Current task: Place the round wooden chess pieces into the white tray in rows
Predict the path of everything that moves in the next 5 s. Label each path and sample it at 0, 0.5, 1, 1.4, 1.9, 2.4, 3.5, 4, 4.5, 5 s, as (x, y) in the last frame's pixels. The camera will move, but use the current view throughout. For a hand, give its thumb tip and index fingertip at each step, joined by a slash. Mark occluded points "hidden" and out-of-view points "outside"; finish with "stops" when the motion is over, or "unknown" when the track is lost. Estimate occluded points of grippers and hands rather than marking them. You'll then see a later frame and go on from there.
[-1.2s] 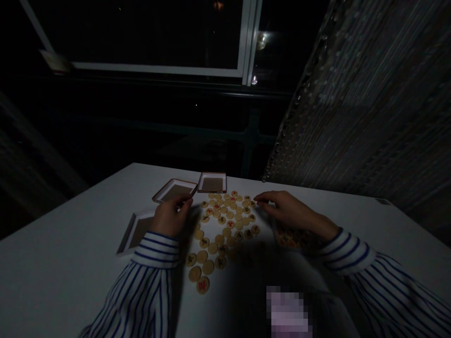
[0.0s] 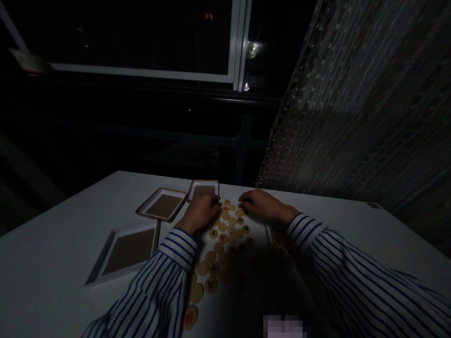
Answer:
round wooden chess piece with red character: hidden hidden hidden hidden (229, 199) (238, 196) (263, 217) (265, 229) stops
left hand: (219, 205)/(221, 203) (229, 207)/(225, 209) (229, 209)/(225, 210) (228, 208)/(224, 209) (232, 200)/(230, 196) (241, 197)/(239, 194) (271, 217)/(261, 214) (268, 226)/(263, 224) stops
right hand: (243, 203)/(238, 202) (242, 206)/(237, 207) (242, 208)/(236, 209) (241, 209)/(236, 209) (248, 207)/(241, 207) (259, 206)/(251, 204) (281, 215)/(269, 210) (276, 222)/(265, 218) (266, 235)/(259, 225) (267, 235)/(258, 224)

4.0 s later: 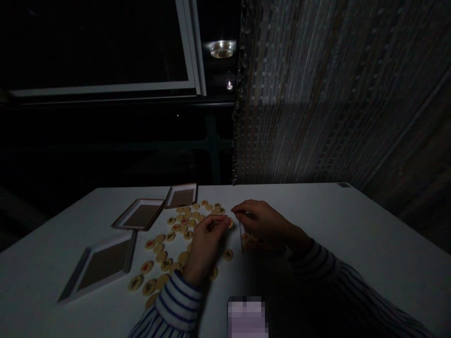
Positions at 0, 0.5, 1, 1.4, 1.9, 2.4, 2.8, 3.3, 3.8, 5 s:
round wooden chess piece with red character: (229, 223) (229, 223) (231, 223) (238, 216) (244, 221) (245, 225) (244, 227) stops
left hand: (230, 219)/(229, 218) (228, 220)/(229, 218) (229, 220)/(231, 217) (236, 234)/(235, 222) (245, 246)/(246, 244) stops
right hand: (238, 214)/(229, 212) (229, 228)/(226, 220) (231, 228)/(226, 219) (239, 219)/(235, 214) (243, 221)/(246, 223) (245, 226)/(248, 228) (246, 225)/(250, 228) (250, 227)/(250, 232) stops

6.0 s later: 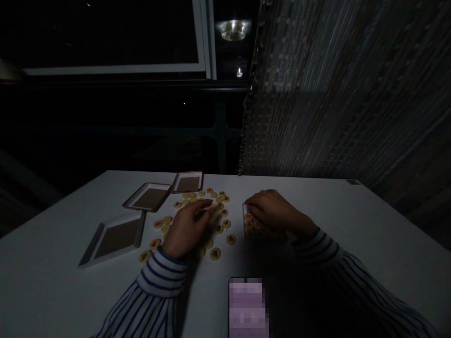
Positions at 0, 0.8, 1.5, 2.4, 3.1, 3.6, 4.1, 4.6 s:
round wooden chess piece with black character: hidden hidden hidden hidden hidden (180, 211) (180, 219) (182, 229)
left hand: (214, 208)/(213, 203) (171, 211)/(173, 207) (172, 216)/(176, 208) (171, 216)/(176, 209) (177, 218)/(180, 208) (180, 216)/(181, 207) (180, 221)/(182, 214) (180, 233)/(183, 227)
right hand: (251, 207)/(248, 208) (237, 216)/(231, 215) (189, 215)/(193, 214) (184, 217)/(188, 214) (181, 212)/(182, 211) (182, 210)/(180, 211) (185, 209)/(186, 209) (192, 213)/(192, 213)

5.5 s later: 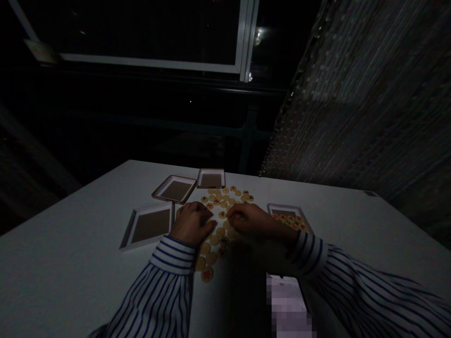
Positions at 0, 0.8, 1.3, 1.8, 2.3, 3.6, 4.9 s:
round wooden chess piece with red character: (207, 274) (207, 274) (207, 274) (207, 273) (208, 275) (244, 252) (270, 206)
left hand: (215, 222)/(213, 215) (203, 259)/(203, 246) (198, 284)/(198, 262) (192, 280)/(193, 265) (191, 278)/(192, 264) (246, 253)/(243, 246) (273, 206)/(267, 203)
right hand: (232, 220)/(227, 220) (228, 259)/(224, 255) (212, 280)/(210, 269) (208, 280)/(209, 269) (210, 279)/(210, 270) (248, 256)/(245, 250) (282, 208)/(275, 205)

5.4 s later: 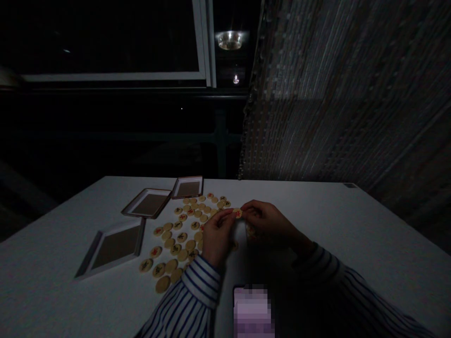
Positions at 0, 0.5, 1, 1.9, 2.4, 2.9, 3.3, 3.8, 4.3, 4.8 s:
round wooden chess piece with red character: (237, 213) (240, 218) (239, 219) (239, 217) (238, 214) (249, 205) (250, 210) (250, 213) stops
left hand: (238, 213)/(235, 211) (238, 215)/(236, 214) (237, 215)/(236, 215) (237, 216)/(236, 215) (235, 215)/(234, 215) (244, 227)/(243, 220) (251, 237)/(250, 230) stops
right hand: (242, 214)/(240, 213) (241, 214)/(236, 213) (241, 214)/(234, 211) (243, 214)/(236, 210) (240, 219)/(235, 211) (250, 208)/(246, 203) (251, 210)/(251, 211) (251, 213)/(252, 214) (252, 215)/(256, 219) (252, 218)/(255, 220)

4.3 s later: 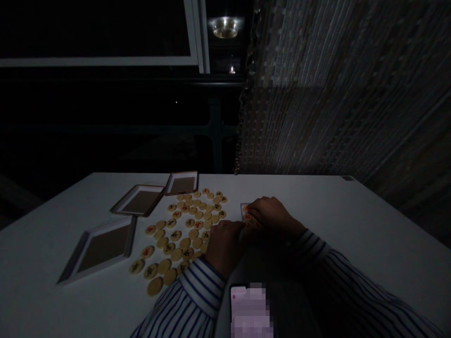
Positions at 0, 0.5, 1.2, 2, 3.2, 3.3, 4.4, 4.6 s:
left hand: (249, 233)/(249, 227) (250, 233)/(250, 228) (248, 233)/(248, 227) (250, 232)/(249, 229) (243, 232)/(244, 223) (243, 231)/(244, 223) (203, 194)/(204, 187) (203, 193)/(203, 187)
right hand: (250, 211)/(253, 215) (250, 214)/(253, 216) (248, 217)/(245, 209) (249, 215)/(244, 208) (257, 199)/(250, 195) (257, 199)/(250, 195) (235, 186)/(229, 185) (229, 184)/(224, 184)

